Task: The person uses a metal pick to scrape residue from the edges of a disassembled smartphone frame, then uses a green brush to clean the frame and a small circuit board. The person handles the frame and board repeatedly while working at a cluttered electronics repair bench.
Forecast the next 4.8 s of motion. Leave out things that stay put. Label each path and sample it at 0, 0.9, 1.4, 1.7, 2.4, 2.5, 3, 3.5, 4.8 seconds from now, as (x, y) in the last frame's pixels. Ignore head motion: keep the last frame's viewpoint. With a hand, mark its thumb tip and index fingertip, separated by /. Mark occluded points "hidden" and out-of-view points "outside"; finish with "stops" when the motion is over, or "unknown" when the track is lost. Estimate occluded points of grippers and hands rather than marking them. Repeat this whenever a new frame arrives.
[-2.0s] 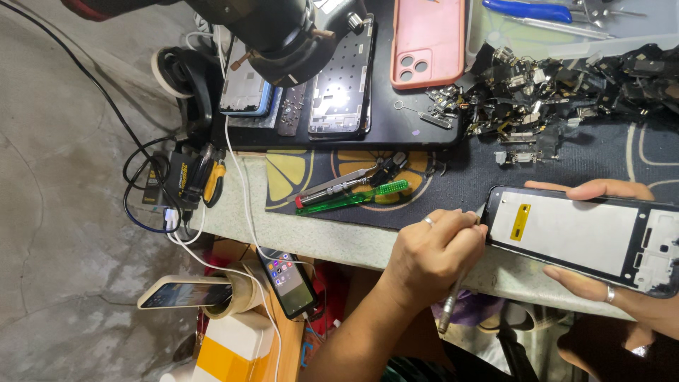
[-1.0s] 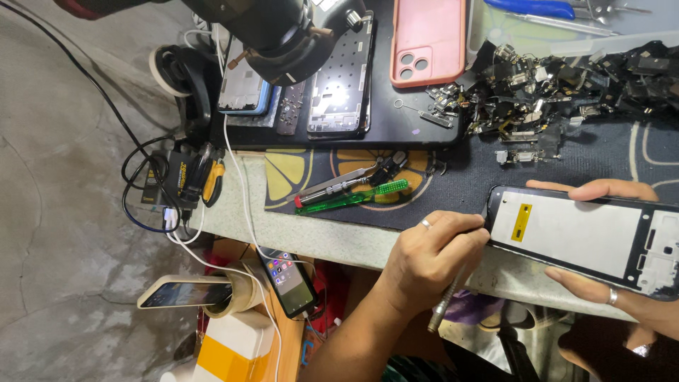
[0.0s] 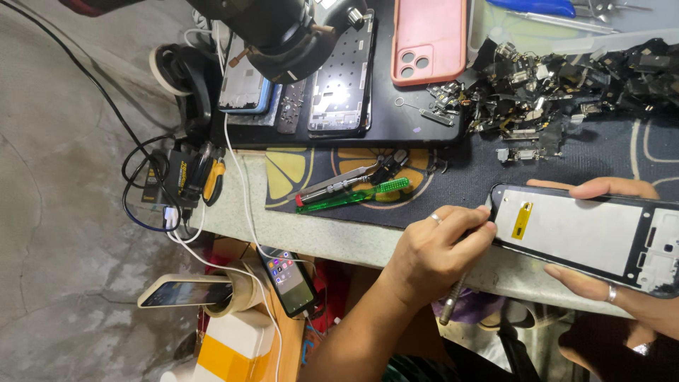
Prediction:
black smartphone frame with yellow sticker: (587, 237) (585, 239) (591, 236) (593, 236) (591, 253) (591, 248) (599, 217) (586, 214) (587, 215)
metal pick with knurled handle: (463, 272) (456, 271) (462, 264) (433, 246) (445, 260) (450, 262) (399, 248) (430, 249) (448, 285)
left hand: (479, 244)/(487, 226) (480, 232)/(485, 225) (485, 229)/(489, 224) (466, 209)/(464, 171) (485, 223)/(483, 214) (482, 220)/(475, 218) (406, 227)/(416, 179) (464, 224)/(465, 210) (469, 254)/(480, 244)
right hand: (549, 270)/(570, 196) (549, 273)/(570, 196) (554, 270)/(580, 194) (559, 276)/(579, 204) (580, 297)/(568, 220) (583, 294)/(571, 208) (604, 263)/(587, 200) (581, 220)/(566, 183) (585, 216)/(573, 199)

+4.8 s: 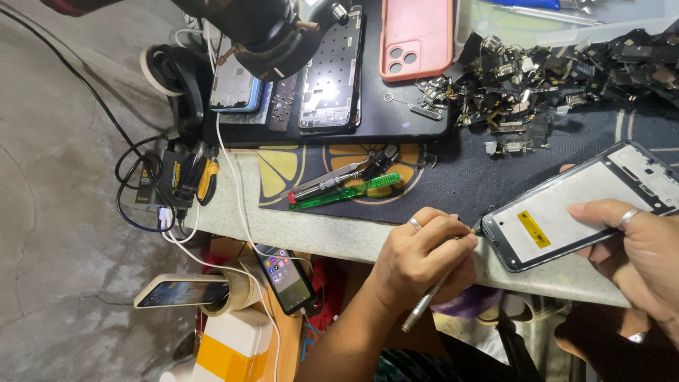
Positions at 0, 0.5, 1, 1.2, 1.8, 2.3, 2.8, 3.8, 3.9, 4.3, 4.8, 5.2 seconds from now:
black smartphone frame with yellow sticker: (580, 206) (583, 205) (537, 214) (535, 214) (538, 209) (534, 213) (535, 213) (535, 215) (536, 213) stops
metal pick with knurled handle: (441, 279) (445, 276) (424, 311) (423, 310) (416, 308) (429, 318) (428, 319) (450, 336) (454, 337) (448, 330) (450, 325) (436, 322)
left hand: (462, 248)/(471, 238) (476, 256)/(483, 237) (447, 289)/(450, 270) (447, 285)/(448, 266) (443, 283)/(443, 271) (449, 288)/(450, 270) (450, 281)/(447, 275) (467, 293)/(460, 272) (472, 298)/(463, 278) (461, 289)/(461, 274) (461, 285)/(458, 266) (457, 285)/(456, 265)
right hand: (578, 207)/(567, 190) (575, 208)/(570, 201) (523, 205)/(586, 157) (523, 204)/(584, 153) (526, 202)/(583, 150) (523, 202)/(581, 155) (524, 203)/(584, 157) (526, 203)/(586, 157) (526, 205)/(587, 154) (528, 208)/(596, 165) (530, 212)/(598, 173) (533, 205)/(599, 160)

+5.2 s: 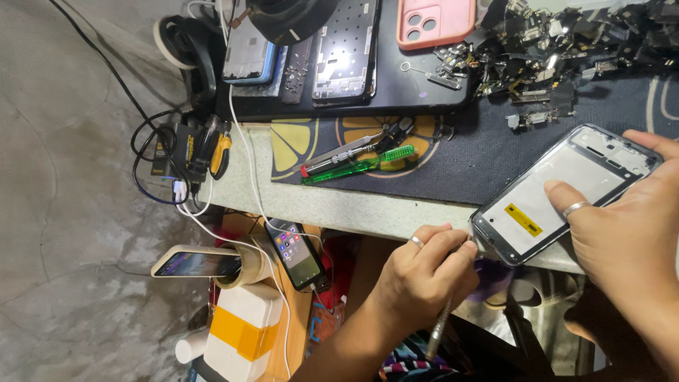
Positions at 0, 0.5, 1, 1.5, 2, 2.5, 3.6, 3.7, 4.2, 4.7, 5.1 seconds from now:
black smartphone frame with yellow sticker: (563, 192) (562, 191) (558, 197) (603, 176) (622, 141) (613, 123) (574, 144) (573, 142) (578, 138) (577, 137) (586, 148)
metal pick with knurled handle: (448, 299) (434, 285) (411, 274) (452, 219) (481, 193) (440, 185) (466, 187) (466, 187) (461, 189) (446, 190) (421, 190)
left hand: (471, 263)/(471, 242) (462, 260)/(466, 237) (459, 243)/(451, 222) (484, 195)/(479, 191) (491, 186)/(503, 180) (471, 172)/(464, 166) (481, 178)/(470, 178) (483, 177)/(470, 181) (472, 177)/(465, 178) (474, 180)/(455, 182) (456, 174)/(434, 182)
right hand: (555, 184)/(632, 135) (554, 183)/(627, 138) (551, 187)/(626, 139) (581, 181)/outside (592, 149)/outside (605, 123)/outside (550, 143)/(654, 87) (550, 145)/(654, 88) (556, 135)/(662, 77) (558, 136)/(662, 78) (574, 136)/(662, 75)

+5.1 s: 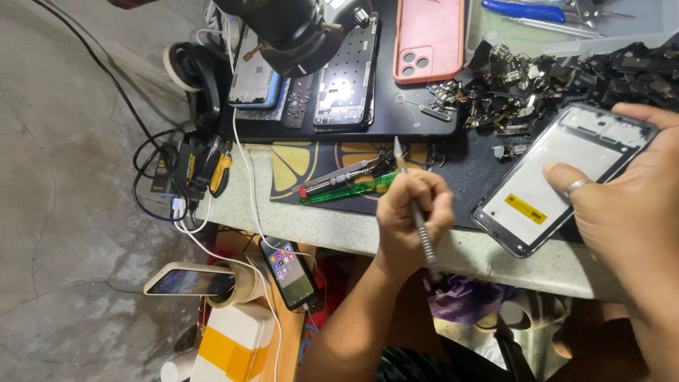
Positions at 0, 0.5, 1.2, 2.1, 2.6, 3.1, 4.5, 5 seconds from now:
black smartphone frame with yellow sticker: (562, 178) (565, 189) (558, 190) (533, 191) (524, 199) (517, 228) (517, 241) (518, 239)
metal pick with knurled handle: (416, 212) (416, 208) (442, 216) (462, 221) (446, 218) (419, 216) (395, 248) (445, 204)
left hand: (448, 198)/(428, 205) (464, 197)/(431, 199) (486, 218)/(450, 216) (479, 219)/(471, 223) (473, 202)/(450, 214) (454, 193)/(429, 213) (432, 206)/(408, 231) (471, 202)/(459, 185)
right hand: (552, 167)/(622, 119) (557, 171)/(621, 123) (547, 176)/(613, 123) (522, 185)/(580, 121) (516, 188)/(565, 128) (510, 212)/(535, 157) (506, 225)/(524, 171) (503, 227)/(517, 169)

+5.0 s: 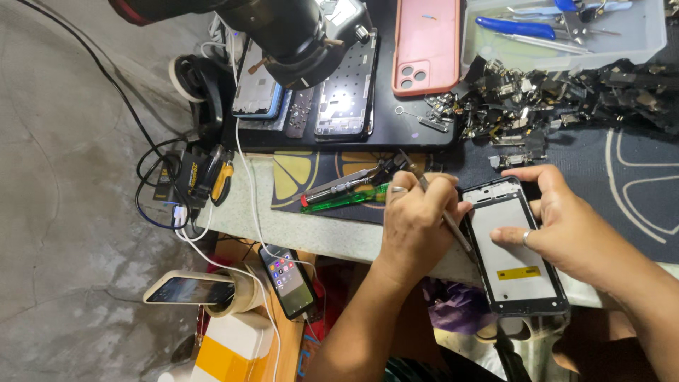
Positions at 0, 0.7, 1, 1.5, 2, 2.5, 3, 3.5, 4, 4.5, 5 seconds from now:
black smartphone frame with yellow sticker: (512, 246) (513, 247) (513, 247) (514, 247) (513, 246) (518, 250) (521, 246) (517, 244) (535, 222) (554, 205) (532, 217)
metal pick with knurled handle: (440, 210) (437, 211) (436, 209) (413, 213) (404, 207) (433, 157) (411, 173) (413, 221) (336, 225) (346, 167) (345, 171)
left hand: (465, 209)/(453, 191) (451, 195)/(443, 206) (450, 195)/(442, 208) (437, 186)/(424, 210) (425, 177)/(408, 193) (443, 155)/(446, 157) (439, 160)/(420, 160) (455, 208)/(421, 198) (359, 208)/(363, 208) (345, 175)/(342, 171) (374, 202)/(361, 191)
right hand: (497, 234)/(510, 179) (495, 235)/(507, 181) (494, 236)/(506, 181) (494, 234)/(507, 179) (492, 233)/(504, 179) (499, 234)/(513, 180) (504, 234)/(515, 176) (531, 215)/(558, 180) (559, 208)/(601, 178) (587, 203)/(608, 156) (558, 218)/(598, 177)

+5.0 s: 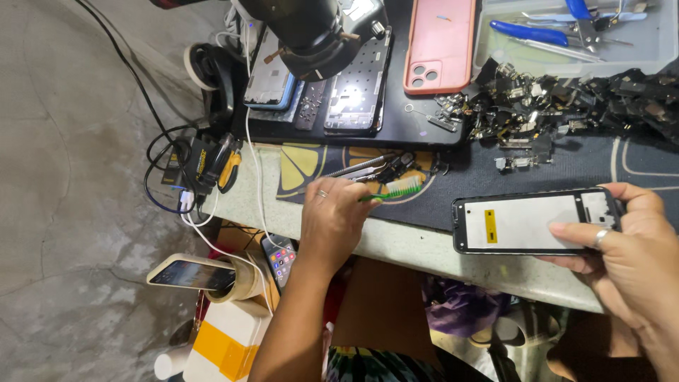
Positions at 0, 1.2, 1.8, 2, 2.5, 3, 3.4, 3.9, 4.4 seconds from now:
black smartphone frame with yellow sticker: (536, 223) (533, 230) (522, 221) (531, 228) (527, 226) (526, 226) (498, 212) (536, 193) (545, 191)
green brush: (373, 196) (411, 216) (443, 211) (531, 207) (431, 215) (431, 205) (456, 233) (404, 188) (423, 221)
left hand: (381, 198)/(369, 187) (411, 208)/(398, 214) (416, 215)/(430, 208) (501, 214)/(512, 206) (399, 223)/(407, 218) (397, 218)/(400, 210) (476, 240)/(465, 241) (396, 202)/(398, 178) (417, 254)/(429, 239)
right hand: (562, 225)/(603, 186) (554, 229)/(600, 188) (544, 232)/(586, 195) (544, 228)/(584, 193) (551, 234)/(592, 196) (556, 234)/(593, 196) (536, 218)/(550, 195) (512, 217)/(515, 194) (515, 218)/(538, 177)

